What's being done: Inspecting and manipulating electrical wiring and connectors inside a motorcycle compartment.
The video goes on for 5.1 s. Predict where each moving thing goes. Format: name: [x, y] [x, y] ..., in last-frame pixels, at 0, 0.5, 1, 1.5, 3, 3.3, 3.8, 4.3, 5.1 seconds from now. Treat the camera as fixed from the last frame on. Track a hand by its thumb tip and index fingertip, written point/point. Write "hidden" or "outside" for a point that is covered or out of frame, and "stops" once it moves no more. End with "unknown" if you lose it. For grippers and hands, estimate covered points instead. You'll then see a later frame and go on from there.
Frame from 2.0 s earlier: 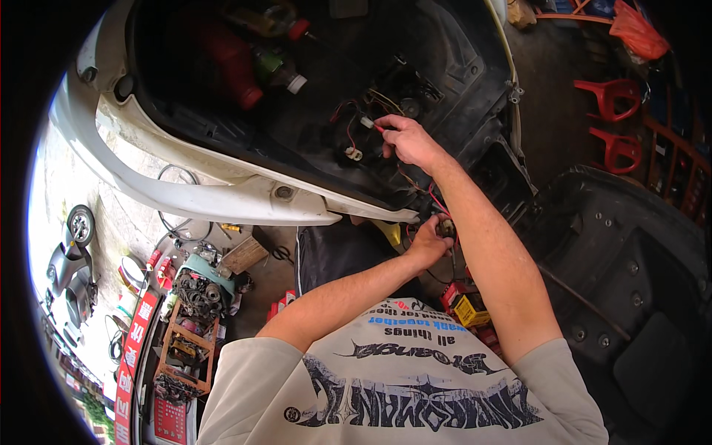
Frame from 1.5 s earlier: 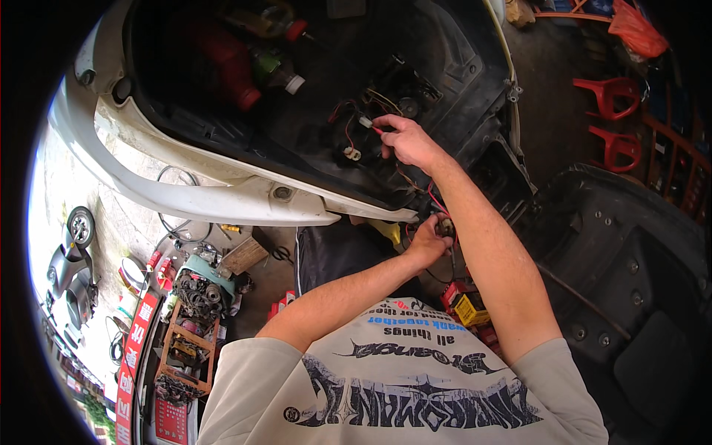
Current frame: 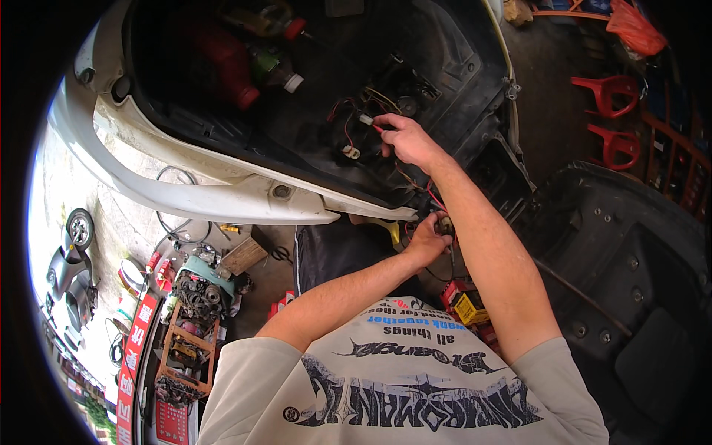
red test probe: [378, 128] [379, 127] [378, 128] [377, 129] [375, 130] [375, 130] [438, 139] [477, 260] [444, 245]
right hand: [386, 138]/[375, 127] [387, 136]/[376, 125] [385, 134]/[374, 125] [383, 136]/[374, 126] [380, 136]/[371, 126] [380, 136]/[372, 125] [440, 147]/[427, 139] [477, 268]/[470, 259] [439, 245]/[439, 242]

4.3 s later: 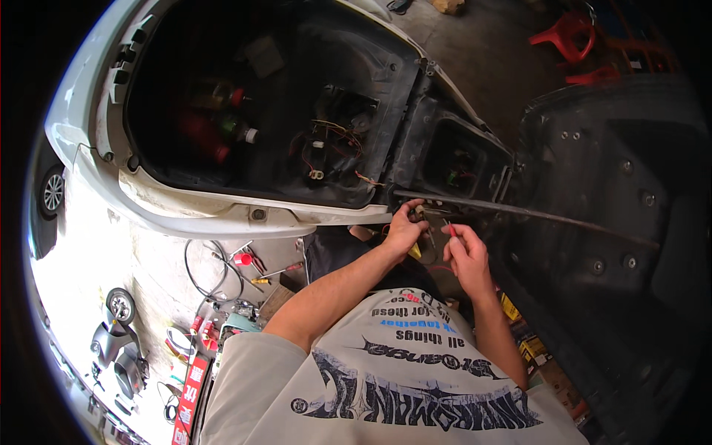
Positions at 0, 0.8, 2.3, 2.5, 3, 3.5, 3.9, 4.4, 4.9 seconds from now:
red test probe: [452, 230] [432, 233] [440, 237] [439, 237] [431, 237] [432, 242] [441, 222] [431, 209] [435, 217]
left hand: [429, 223]/[423, 202] [423, 223]/[419, 199] [423, 222]/[423, 195] [424, 222]/[422, 195] [402, 232]/[408, 219] [390, 224]/[398, 216] [362, 229]/[370, 222] [344, 236]/[349, 225] [350, 238]/[354, 229]
right hand: [454, 238]/[446, 232] [426, 234]/[428, 232] [440, 237]/[438, 234] [440, 237]/[437, 234] [429, 241]/[427, 239] [431, 240]/[429, 239] [440, 212]/[441, 216] [433, 192]/[433, 196] [431, 210]/[432, 208]

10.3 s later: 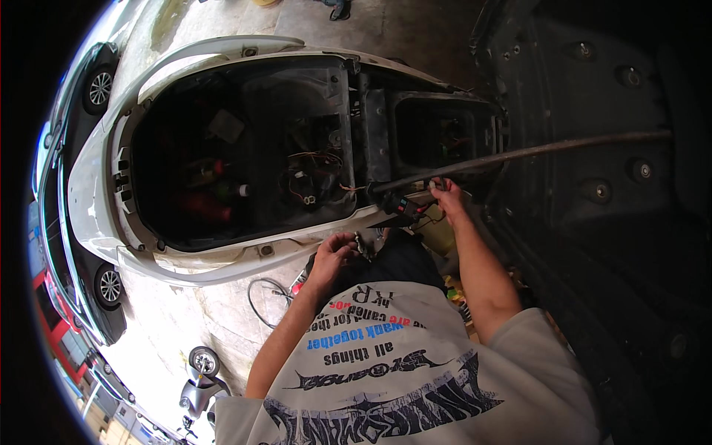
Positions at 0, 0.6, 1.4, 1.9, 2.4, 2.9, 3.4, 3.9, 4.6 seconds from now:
red test probe: [438, 191] [439, 192] [440, 194] [442, 194] [446, 193] [445, 191] [445, 189] [453, 194] [456, 221]
left hand: [350, 247]/[353, 238] [350, 247]/[353, 238] [350, 248]/[353, 237] [349, 248]/[352, 238] [349, 247]/[351, 238] [349, 246]/[352, 237] [351, 242]/[354, 233] [356, 232]/[358, 223] [341, 190]/[343, 178]
right hand: [432, 189]/[433, 180] [432, 191]/[434, 184] [433, 193]/[434, 186] [432, 197]/[436, 188] [433, 199]/[437, 188] [432, 198]/[436, 188] [435, 192]/[437, 185] [445, 194]/[447, 190] [447, 220]/[447, 217]

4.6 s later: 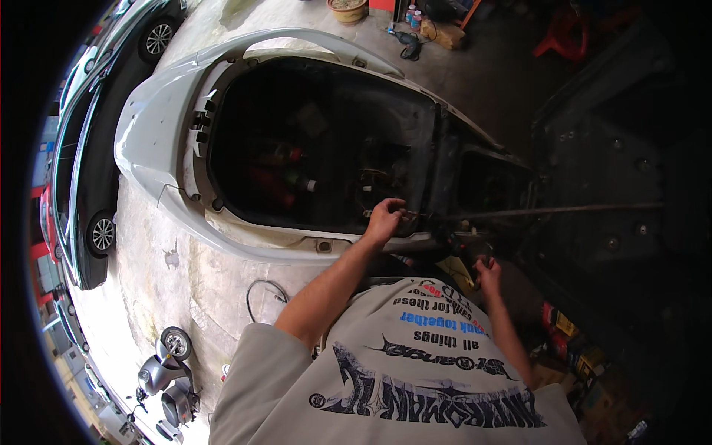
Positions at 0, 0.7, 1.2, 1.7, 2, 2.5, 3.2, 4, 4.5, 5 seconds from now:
red test probe: [485, 263] [487, 295] [470, 263] hidden hidden hidden hidden hidden [476, 246] [467, 240]
black test probe: hidden hidden hidden [437, 234] [423, 236] [415, 233] [415, 233] [419, 234] [411, 242] [410, 257]
left hand: [401, 212]/[404, 203] [400, 191]/[391, 186] [395, 198]/[394, 196] [400, 209]/[404, 210] [404, 212]/[411, 214] [404, 213]/[414, 214] [405, 215]/[415, 215] [413, 219]/[418, 219] [411, 223]/[413, 221] [411, 230]/[414, 230]
right hand: [478, 261]/[478, 258] [481, 292]/[481, 288] [464, 268]/[461, 265] [430, 237]/[431, 238] [419, 240]/[423, 242] [413, 241]/[416, 244] [414, 240]/[416, 244] [417, 240]/[417, 249] [478, 244]/[472, 240] [467, 245]/[468, 230]

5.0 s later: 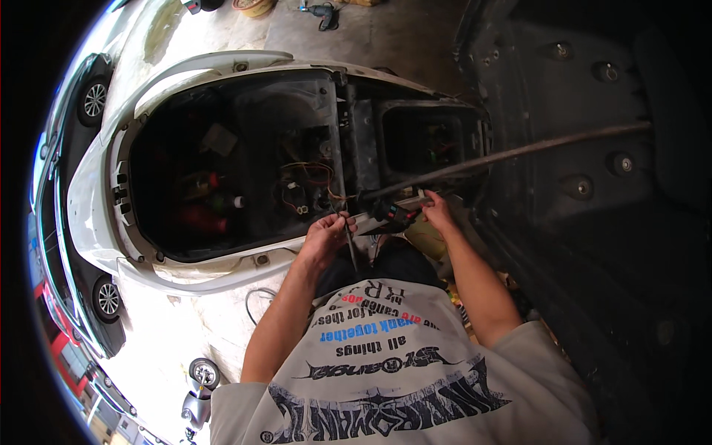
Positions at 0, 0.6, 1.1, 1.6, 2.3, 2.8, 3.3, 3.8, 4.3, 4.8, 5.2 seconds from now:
left hand: [344, 217]/[348, 216] [344, 221]/[348, 219] [344, 222]/[348, 221] [343, 222]/[347, 220] [342, 221]/[346, 219] [342, 226]/[346, 224] [341, 228]/[345, 227] [341, 229]/[346, 229] stops

